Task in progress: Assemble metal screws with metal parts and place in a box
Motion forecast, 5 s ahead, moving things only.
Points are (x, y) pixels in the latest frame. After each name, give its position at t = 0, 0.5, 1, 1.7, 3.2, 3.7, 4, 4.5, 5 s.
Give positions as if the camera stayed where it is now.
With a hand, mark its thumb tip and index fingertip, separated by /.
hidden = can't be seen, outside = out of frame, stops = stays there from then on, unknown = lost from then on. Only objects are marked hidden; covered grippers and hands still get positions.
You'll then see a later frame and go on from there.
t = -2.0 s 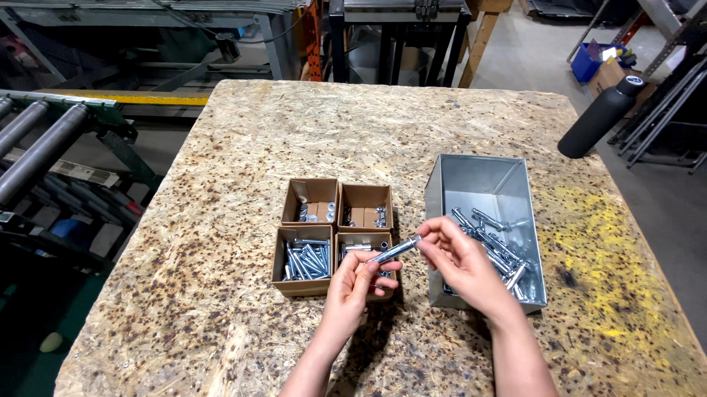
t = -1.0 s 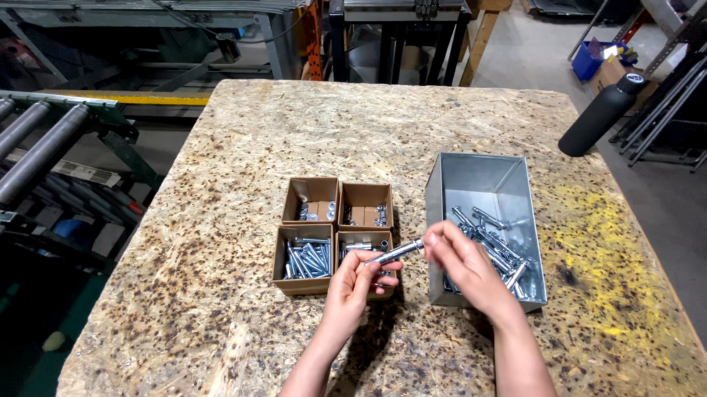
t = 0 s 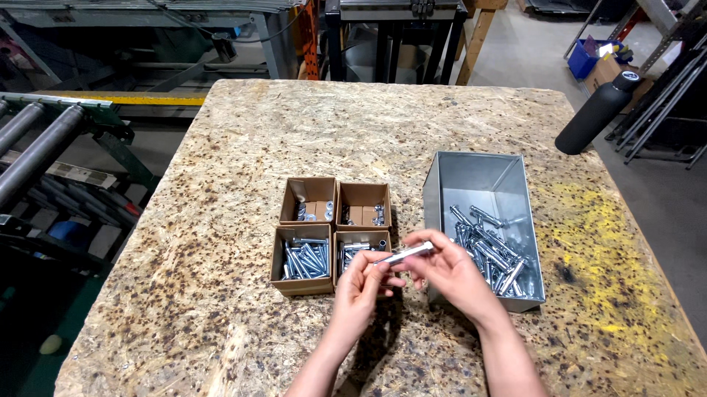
assembled steel sleeve anchor: (405, 253) (509, 224) (493, 234) hidden hidden hidden hidden hidden hidden
threaded steel bolt: hidden hidden hidden hidden (404, 246) (379, 242) (404, 235) (371, 218) (372, 219)
left hand: (385, 266)/(394, 262) (369, 256)/(375, 241) (366, 255)/(372, 241) (320, 265)/(325, 256) (397, 254)/(401, 245) (384, 243)/(379, 228) (397, 251)/(388, 225) (356, 237)/(357, 228) (356, 237)/(357, 229)
right hand: (410, 266)/(404, 241) (496, 225)/(504, 231) (478, 238)/(491, 230) (444, 234)/(436, 226) (410, 239)/(402, 223) (397, 257)/(389, 247) (396, 247)/(394, 230) (379, 254)/(376, 243) (360, 260)/(360, 261)

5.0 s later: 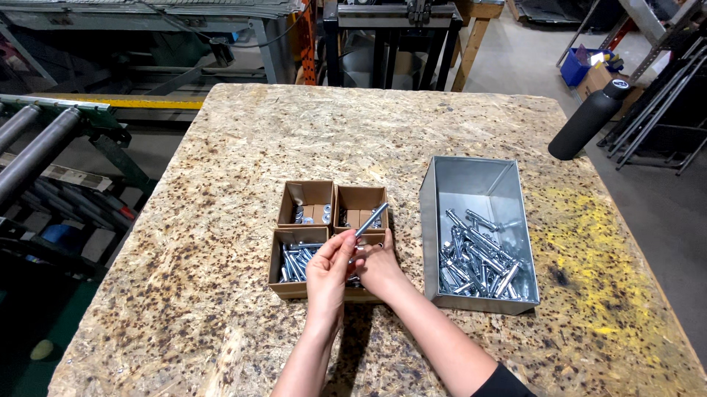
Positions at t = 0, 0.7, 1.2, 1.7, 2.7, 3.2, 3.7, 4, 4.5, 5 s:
threaded steel bolt: (370, 221) (372, 223) (383, 228) (389, 227) (329, 214) (328, 215) (327, 215) (327, 215) (328, 217) (355, 220)
steel anchor sleeve: hidden (410, 215) (427, 206) (394, 221) (331, 212) (329, 213) (328, 213) (328, 213) (329, 215) (355, 219)
left hand: (354, 238)/(355, 231) (356, 241)/(357, 232) (364, 244)/(366, 237) (375, 249)/(375, 234) (317, 238)/(322, 230) (313, 234)/(321, 229) (312, 235)/(319, 230) (313, 235)/(319, 230) (314, 236)/(320, 231) (338, 242)/(344, 236)
right hand: (358, 263)/(357, 263) (400, 230)/(400, 217) (417, 215)/(413, 203) (383, 241)/(378, 228) (298, 214)/(299, 219) (312, 218)/(309, 214) (313, 223)/(310, 217) (308, 226)/(306, 222) (308, 218)/(303, 218) (363, 195)/(357, 185)

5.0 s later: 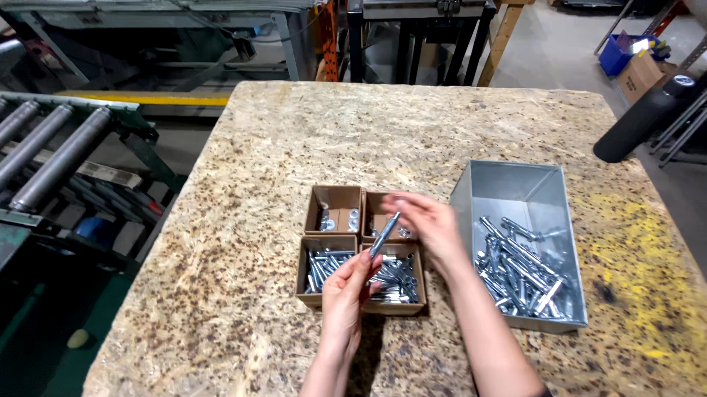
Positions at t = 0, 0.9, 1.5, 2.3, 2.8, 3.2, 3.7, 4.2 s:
threaded steel bolt: (384, 235) (401, 249) (390, 246) (394, 245) (404, 248) (422, 258) (423, 260) (429, 261)
steel anchor sleeve: (384, 234) (401, 249) (390, 246) (394, 245) (404, 248) (422, 258) (423, 260) (428, 262)
flat steel washer: hidden (411, 235) (400, 229) (405, 230) (418, 236) (439, 245) (440, 247) (444, 250)
small steel nut: hidden hidden hidden hidden (451, 206) (487, 221) (507, 223) (458, 250)
left hand: (367, 258)/(372, 250) (392, 270)/(400, 264) (378, 266)/(386, 262) (378, 264)/(386, 257) (387, 268)/(395, 261) (404, 276)/(411, 266) stops
right hand: (394, 208)/(387, 196) (415, 246)/(417, 223) (371, 229)/(366, 220) (380, 231)/(381, 232) (444, 212)/(444, 201) (492, 225)/(486, 212) (505, 230)/(503, 219) (458, 261)/(449, 243)

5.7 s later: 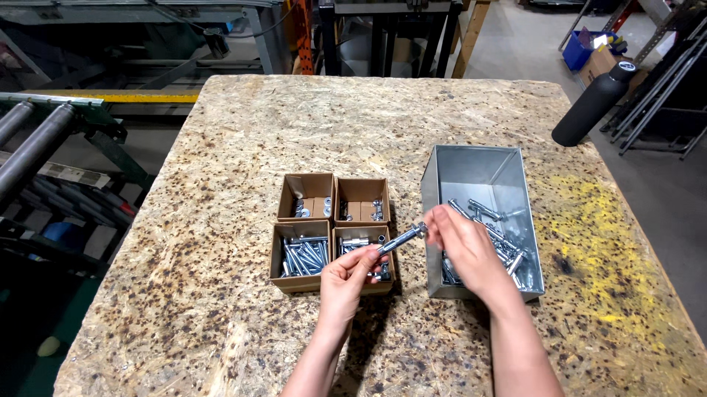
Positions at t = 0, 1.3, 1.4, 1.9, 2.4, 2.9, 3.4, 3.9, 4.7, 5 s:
threaded steel bolt: (402, 238) (399, 241) (399, 243) (403, 245) (400, 246) (437, 229) (500, 234) (499, 244) hidden hidden
steel anchor sleeve: (401, 238) (399, 241) (399, 243) (403, 245) (400, 246) (434, 231) hidden hidden hidden hidden
left hand: (374, 256)/(378, 244) (374, 257)/(378, 245) (375, 257)/(379, 245) (378, 257)/(382, 246) (376, 257)/(379, 245) (379, 253)/(389, 237) (354, 247)/(359, 232) (348, 247)/(347, 232) (308, 258)/(308, 247) (307, 252)/(311, 249)
right hand: (432, 217)/(425, 237) (425, 232)/(427, 246) (420, 234)/(424, 248) (423, 230)/(437, 255) (420, 232)/(434, 255) (439, 227)/(430, 225) (493, 240)/(500, 242) (489, 248)/(504, 244) (442, 219)/(435, 215) (440, 222)/(433, 217)

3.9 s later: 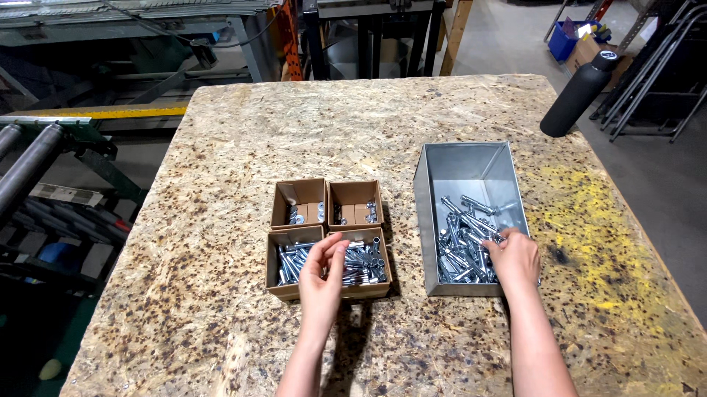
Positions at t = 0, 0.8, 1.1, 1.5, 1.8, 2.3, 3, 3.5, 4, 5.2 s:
threaded steel bolt: hidden hidden hidden hidden hidden (324, 244) (392, 240) (373, 236) (372, 238) (379, 237)
left hand: (342, 252)/(341, 236) (305, 264)/(304, 253) (304, 258)/(308, 255) (309, 265)/(310, 259) (298, 253)/(303, 255) (317, 259)/(316, 255) (380, 265)/(380, 252) (360, 263)/(362, 252) stops
right hand: (484, 244)/(499, 238) (434, 218)/(428, 215) (432, 221)/(425, 217) (430, 222)/(424, 218) (432, 223)/(424, 220) (400, 241)/(393, 225) (394, 236)/(396, 222) (379, 242)/(372, 240) (327, 238)/(327, 246) (399, 222)/(395, 209)

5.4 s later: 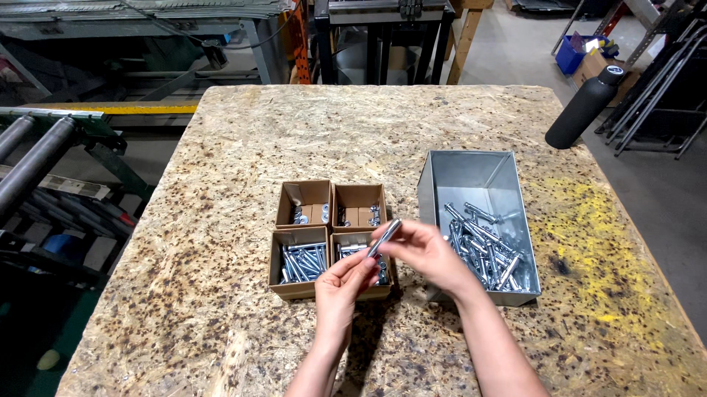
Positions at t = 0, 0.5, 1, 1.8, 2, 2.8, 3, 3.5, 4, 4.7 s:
threaded steel bolt: (381, 241) (347, 232) (327, 231) (326, 232) (330, 230) (369, 240) (364, 240) (356, 235) (353, 235) (360, 234)
steel anchor sleeve: (386, 236) (347, 231) (328, 230) (327, 230) (330, 229) (369, 240) (364, 240) (356, 235) (353, 235) (360, 234)
flat steel washer: hidden hidden hidden hidden (315, 201) (378, 224) (370, 223) (365, 221) (362, 220) (370, 219)
left hand: (371, 266)/(369, 250) (335, 257)/(337, 247) (316, 255)/(319, 248) (316, 254)/(318, 247) (320, 254)/(322, 247) (354, 262)/(358, 253) (352, 261)/(357, 255) (341, 257)/(347, 251) (338, 257)/(343, 251) (345, 255)/(354, 251)
right hand: (382, 247)/(375, 235) (349, 212)/(339, 197) (297, 222)/(304, 219) (301, 214)/(294, 214) (316, 203)/(310, 196) (382, 232)/(383, 223) (379, 236)/(376, 222) (352, 215)/(349, 204) (351, 231)/(347, 223) (374, 222)/(364, 211)

